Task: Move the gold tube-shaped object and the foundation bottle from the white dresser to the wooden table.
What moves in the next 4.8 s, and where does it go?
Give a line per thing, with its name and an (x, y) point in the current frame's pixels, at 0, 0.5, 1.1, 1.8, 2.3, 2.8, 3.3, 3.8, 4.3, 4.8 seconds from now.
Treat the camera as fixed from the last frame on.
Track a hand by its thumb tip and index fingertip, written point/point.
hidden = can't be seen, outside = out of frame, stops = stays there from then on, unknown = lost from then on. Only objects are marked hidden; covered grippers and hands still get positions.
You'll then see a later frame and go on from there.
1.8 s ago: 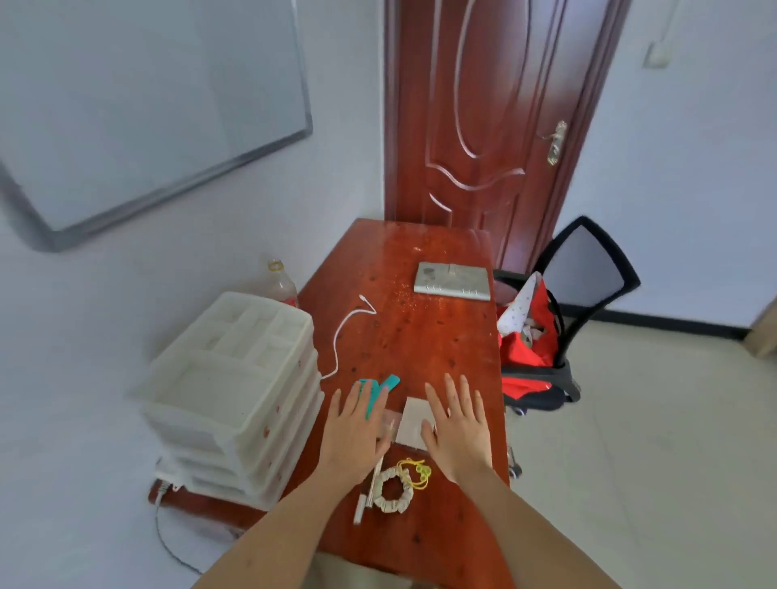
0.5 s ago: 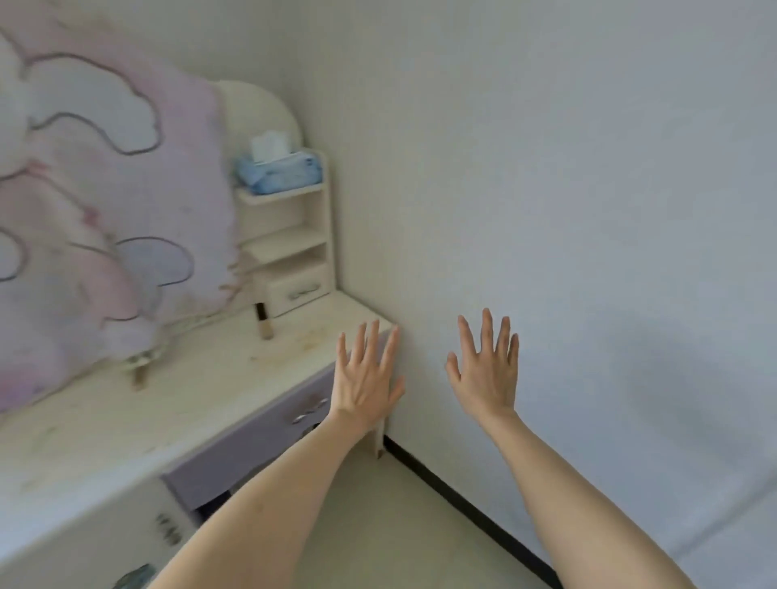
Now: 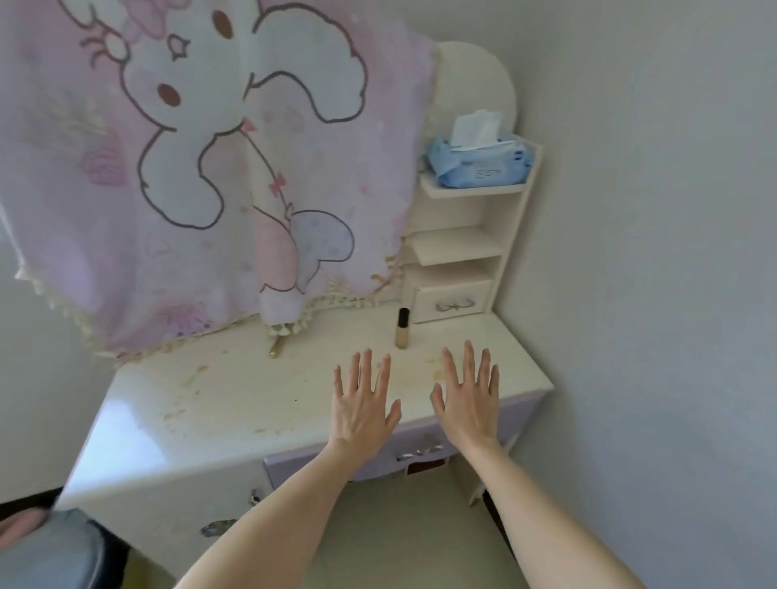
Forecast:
foundation bottle with black cap: (402, 329) (402, 329) (402, 324) (373, 326) (415, 304) (547, 411) hidden hidden hidden hidden
slim gold tube: (277, 347) (277, 347) (277, 342) (329, 345) (375, 294) (512, 349) hidden hidden hidden hidden
left hand: (397, 408)/(380, 376) (300, 377)/(278, 358) (276, 350)/(271, 352) (324, 392)/(318, 375) (373, 306)/(366, 307) (512, 367)/(501, 365) outside unknown
right hand: (435, 396)/(449, 358) (397, 355)/(414, 333) (397, 334)/(406, 334) (365, 346)/(369, 341) (409, 323)/(410, 324) (552, 439)/(549, 443) unknown

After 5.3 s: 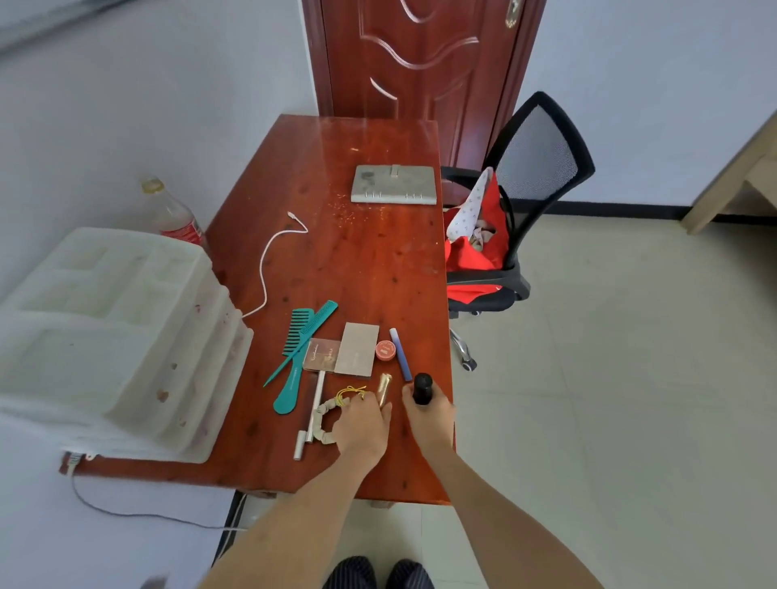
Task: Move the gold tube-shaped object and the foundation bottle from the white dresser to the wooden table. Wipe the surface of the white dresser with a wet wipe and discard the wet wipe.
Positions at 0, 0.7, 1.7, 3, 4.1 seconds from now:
foundation bottle with black cap: (422, 395) (373, 404) (373, 404) hidden hidden
slim gold tube: (382, 393) (370, 406) (370, 406) hidden hidden
left hand: (388, 396)/(374, 397) (386, 453)/(388, 423) (365, 444)/(363, 406) unknown
right hand: (408, 385)/(410, 391) (420, 436)/(433, 392) (401, 436)/(407, 396) outside unknown

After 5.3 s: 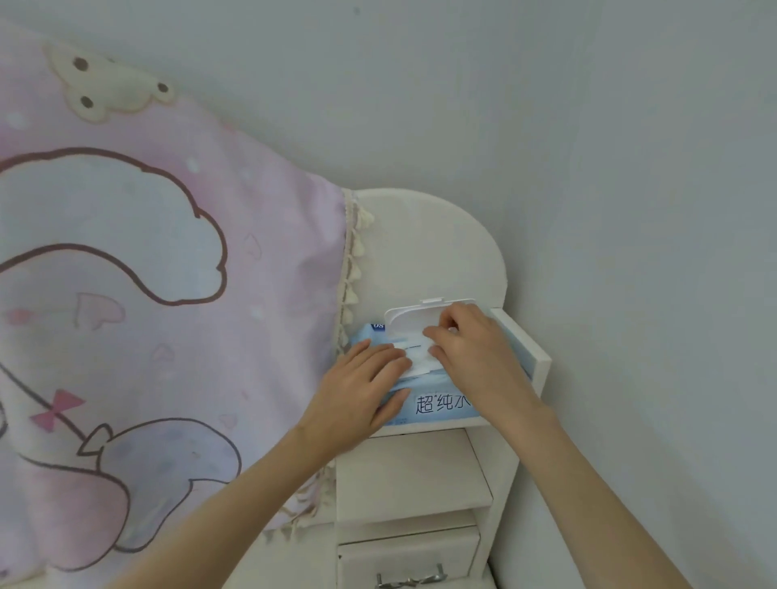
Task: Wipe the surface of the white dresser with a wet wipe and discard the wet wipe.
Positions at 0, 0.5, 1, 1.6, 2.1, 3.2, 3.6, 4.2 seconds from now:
white wet wipe: (421, 357) (417, 364) (454, 376) outside outside outside outside outside
left hand: (407, 377)/(405, 362) (401, 376)/(400, 364) (396, 372)/(396, 358) outside/(408, 584) outside outside outside outside
right hand: (441, 350)/(438, 339) (446, 344)/(436, 340) (512, 355)/(503, 342) outside outside outside outside outside

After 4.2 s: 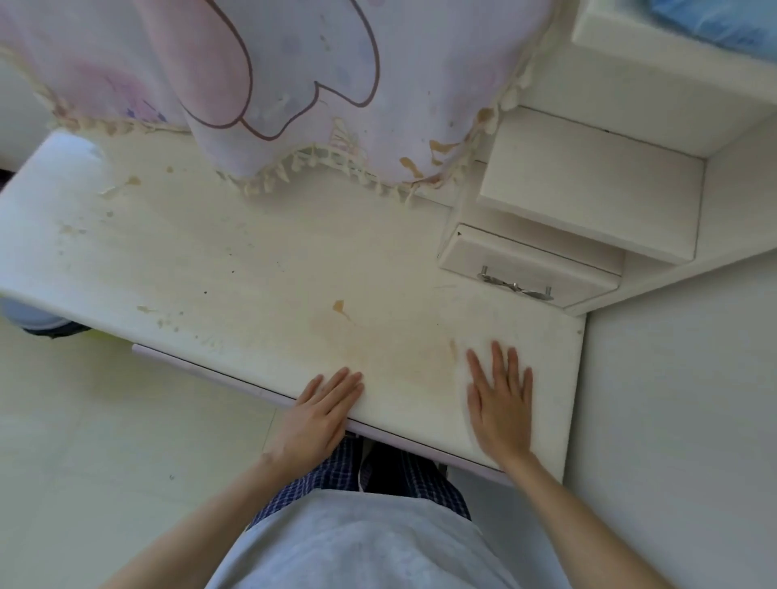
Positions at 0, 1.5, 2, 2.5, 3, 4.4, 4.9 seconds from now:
white wet wipe: (488, 376) (389, 362) (339, 313) (278, 331) (223, 273) (83, 248) (40, 209)
left hand: (346, 407)/(357, 383) (280, 391)/(283, 369) (293, 389)/(285, 371) (211, 392)/(202, 368) (99, 343)/(104, 319) outside/(7, 260) outside
right hand: (476, 381)/(476, 352) (372, 384)/(355, 357) (316, 325)/(304, 302) (256, 360)/(239, 335) (200, 287)/(200, 263) (57, 258)/(60, 233) (7, 217)/(15, 194)

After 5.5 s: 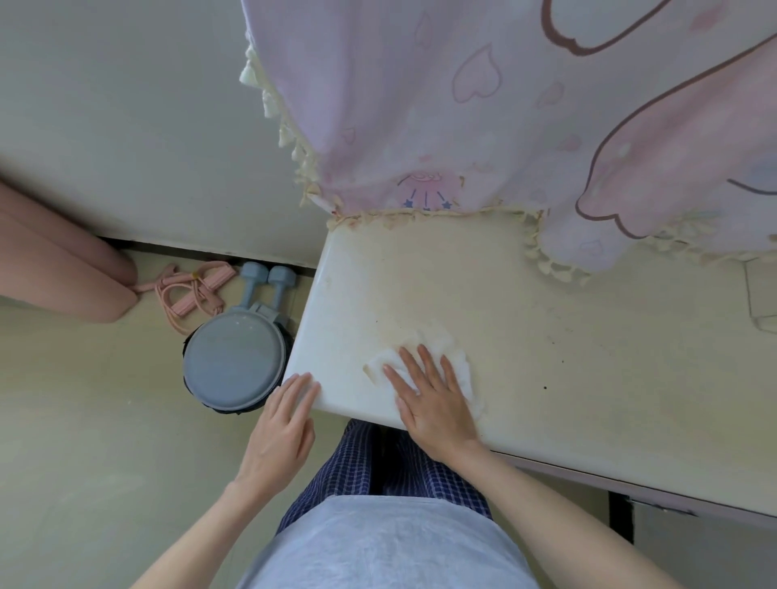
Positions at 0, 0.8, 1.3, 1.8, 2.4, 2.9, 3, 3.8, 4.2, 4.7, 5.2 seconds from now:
white wet wipe: (420, 374) (350, 359) (306, 377) (172, 519) (86, 516) (184, 466) (203, 459) (249, 440) (228, 406) hidden hidden
round gray-blue trash can lid: (234, 359) (234, 359) (234, 359) (234, 359) (234, 359) (234, 359) (234, 359) (229, 361) (215, 352) (227, 362) (221, 358)
left hand: (304, 416)/(312, 387) (310, 388)/(318, 354) (251, 432)/(286, 407) (58, 535)/(89, 512) (24, 475)/(56, 457) (158, 417)/(181, 405) (181, 410)/(200, 399) (207, 399)/(216, 388) (186, 383)/(199, 368) (205, 399)/(208, 392) (202, 402)/(212, 391)
right hand: (400, 396)/(389, 363) (350, 423)/(353, 366) (323, 406)/(325, 383) (187, 523)/(192, 496) (110, 506)/(84, 527) (190, 471)/(188, 471) (208, 462)/(205, 463) (253, 448)/(257, 441) (239, 418)/(235, 408) (251, 444)/(248, 433) (238, 443)/(254, 430)

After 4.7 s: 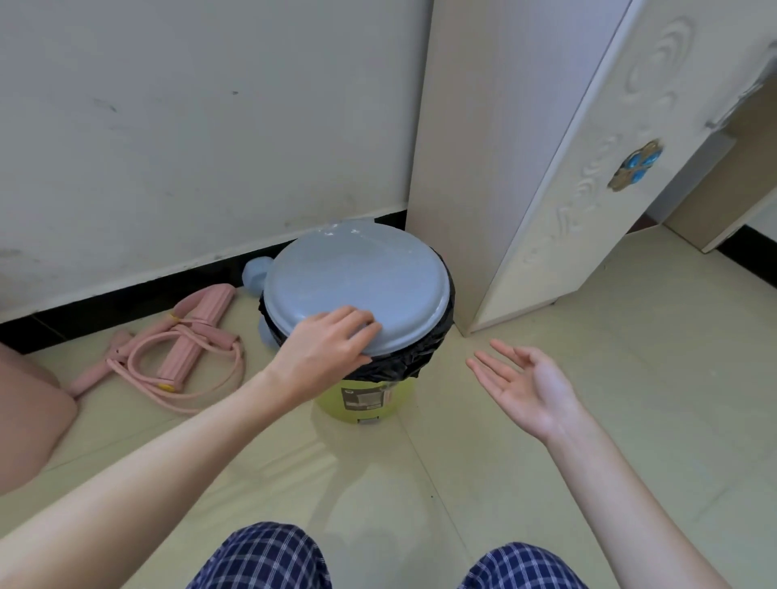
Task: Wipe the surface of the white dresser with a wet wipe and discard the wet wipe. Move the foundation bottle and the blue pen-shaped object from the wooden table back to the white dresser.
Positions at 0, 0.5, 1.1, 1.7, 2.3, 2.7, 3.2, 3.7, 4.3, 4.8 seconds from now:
left hand: (360, 362)/(366, 331) (373, 348)/(383, 304) outside unknown
right hand: (505, 353)/(484, 344) (492, 355)/(492, 329) unknown

